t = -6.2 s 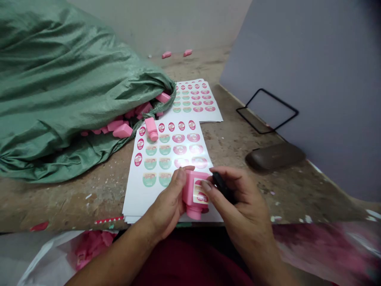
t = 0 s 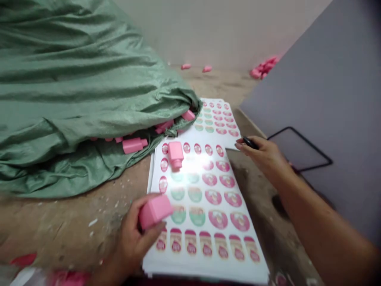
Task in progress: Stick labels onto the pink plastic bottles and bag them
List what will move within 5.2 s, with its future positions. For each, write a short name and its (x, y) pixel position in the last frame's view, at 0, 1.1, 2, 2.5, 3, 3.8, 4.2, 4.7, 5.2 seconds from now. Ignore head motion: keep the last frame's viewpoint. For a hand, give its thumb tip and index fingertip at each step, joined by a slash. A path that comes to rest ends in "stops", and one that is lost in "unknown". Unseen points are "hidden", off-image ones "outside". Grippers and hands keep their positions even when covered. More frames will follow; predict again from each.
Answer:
pink plastic bottle: (155, 211) (197, 214) (197, 215) (207, 225) (209, 229) outside hidden hidden hidden
pink plastic bottle: (176, 154) (176, 154) (176, 154) (176, 154) (176, 154) (176, 154) (176, 154) (184, 177) (176, 199)
black tweezers: (250, 143) (233, 249) (229, 246) (261, 245) (251, 233) (244, 231) (229, 222) (223, 244) (214, 246)
pink and cream label: (206, 245) hidden hidden (234, 258) (225, 244) outside hidden hidden hidden
left hand: (159, 215)/(152, 198) (203, 211)/(190, 194) (197, 203)/(194, 195) (208, 211)/(200, 196) (201, 211)/(200, 196) outside/(150, 254) (179, 175)/(173, 160) (194, 176)/(187, 163) (180, 195)/(180, 184)
right hand: (239, 141)/(239, 144) (225, 238)/(222, 240) (217, 235)/(221, 240) (234, 234)/(241, 243) (225, 222)/(234, 232) (222, 225)/(227, 217) (220, 218)/(214, 212) (214, 239)/(210, 239) (208, 237)/(204, 240)

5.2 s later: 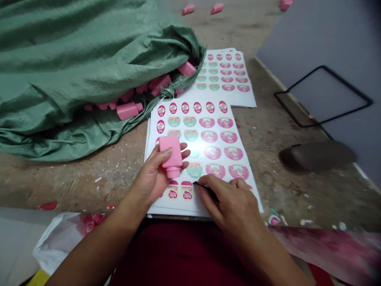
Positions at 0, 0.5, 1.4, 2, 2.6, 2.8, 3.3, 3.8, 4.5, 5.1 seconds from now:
pink plastic bottle: (171, 155) (173, 157) (174, 157) (174, 158) (190, 175) (191, 176) (189, 179) (193, 182) (195, 179) (201, 183)
black tweezers: (208, 191) (208, 191) (208, 191) (228, 185) (233, 172) (232, 171) (225, 165) (231, 182) (236, 181) (242, 188)
pink and cream label: (187, 191) (187, 191) (187, 191) (195, 189) (194, 176) (194, 175) (189, 175) (194, 180) (197, 179) (203, 182)
left hand: (173, 148)/(175, 140) (175, 149)/(175, 142) (177, 150)/(176, 143) (180, 153)/(176, 145) (176, 152)/(192, 152) (190, 158)/(192, 153) (211, 190)/(193, 161) (192, 161)/(191, 155) (198, 165)/(194, 156) (204, 169)/(196, 160)
right hand: (202, 184)/(199, 188) (203, 184)/(200, 189) (200, 183)/(200, 187) (202, 180)/(214, 190) (204, 164)/(217, 176) (204, 163)/(215, 175) (206, 164)/(213, 157) (219, 176)/(212, 176) (222, 174)/(215, 174) (223, 181)/(222, 175)

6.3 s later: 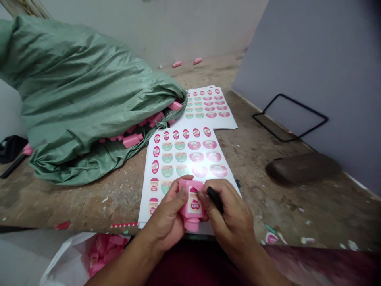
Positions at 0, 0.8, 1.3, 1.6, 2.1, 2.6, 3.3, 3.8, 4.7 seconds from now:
pink plastic bottle: (192, 203) (191, 200) (181, 199) (188, 197) (185, 195) (190, 197) (192, 198) (191, 198) (187, 200)
black tweezers: (214, 199) (220, 193) (299, 178) (228, 194) (235, 196) (220, 194) (214, 192) (211, 191) (205, 194)
pink and cream label: (195, 201) (194, 202) (267, 186) (201, 184) (210, 195) (199, 198) (197, 199) (195, 198) (191, 198)
left hand: (189, 185)/(190, 180) (185, 184)/(190, 178) (177, 181)/(184, 176) (181, 178)/(188, 175) (180, 179)/(185, 176) (179, 177)/(187, 176) (181, 179)/(187, 174) (181, 180)/(186, 175) (201, 202)/(188, 179)
right hand: (201, 192)/(202, 199) (198, 191)/(203, 200) (252, 176)/(253, 181) (205, 190)/(210, 186) (225, 177)/(215, 188) (198, 193)/(204, 191) (197, 188)/(201, 169) (194, 189)/(198, 169) (189, 192)/(191, 180)

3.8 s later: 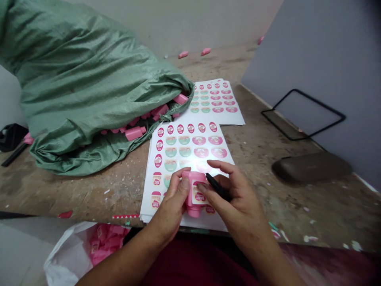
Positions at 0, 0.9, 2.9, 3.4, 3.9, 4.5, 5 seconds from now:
pink plastic bottle: (135, 133) (135, 133) (135, 133) (135, 133) (135, 131) (174, 180) (188, 168)
black tweezers: (218, 187) (212, 190) hidden hidden (242, 205) (210, 202) (236, 209)
left hand: (187, 174)/(191, 170) (207, 197)/(193, 174) unknown
right hand: (200, 184)/(205, 164) (195, 187)/(197, 175) unknown

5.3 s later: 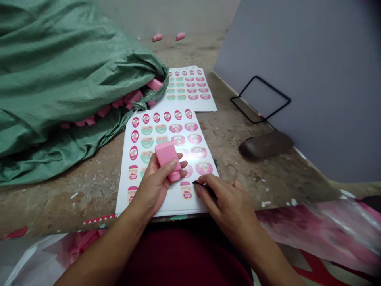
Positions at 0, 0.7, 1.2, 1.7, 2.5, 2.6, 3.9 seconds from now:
pink plastic bottle: (168, 160) (169, 162) (169, 163) (170, 162) (170, 163) (169, 163) (182, 176)
black tweezers: (207, 189) (206, 187) (205, 187) (206, 187) (224, 182) (210, 188) (216, 174)
pink and cream label: (186, 191) (186, 191) (186, 191) (186, 191) (186, 191) (186, 191) (185, 176)
left hand: (177, 159)/(170, 150) (173, 156)/(171, 153) (173, 156)/(172, 152) (174, 157)/(173, 152) (172, 156)/(172, 151) (172, 156)/(172, 151) (168, 156)/(185, 159)
right hand: (201, 184)/(198, 186) (198, 182)/(198, 187) (198, 182)/(198, 186) (196, 182)/(197, 187) (205, 179)/(210, 180) (201, 183)/(205, 184) (192, 167)/(200, 178)

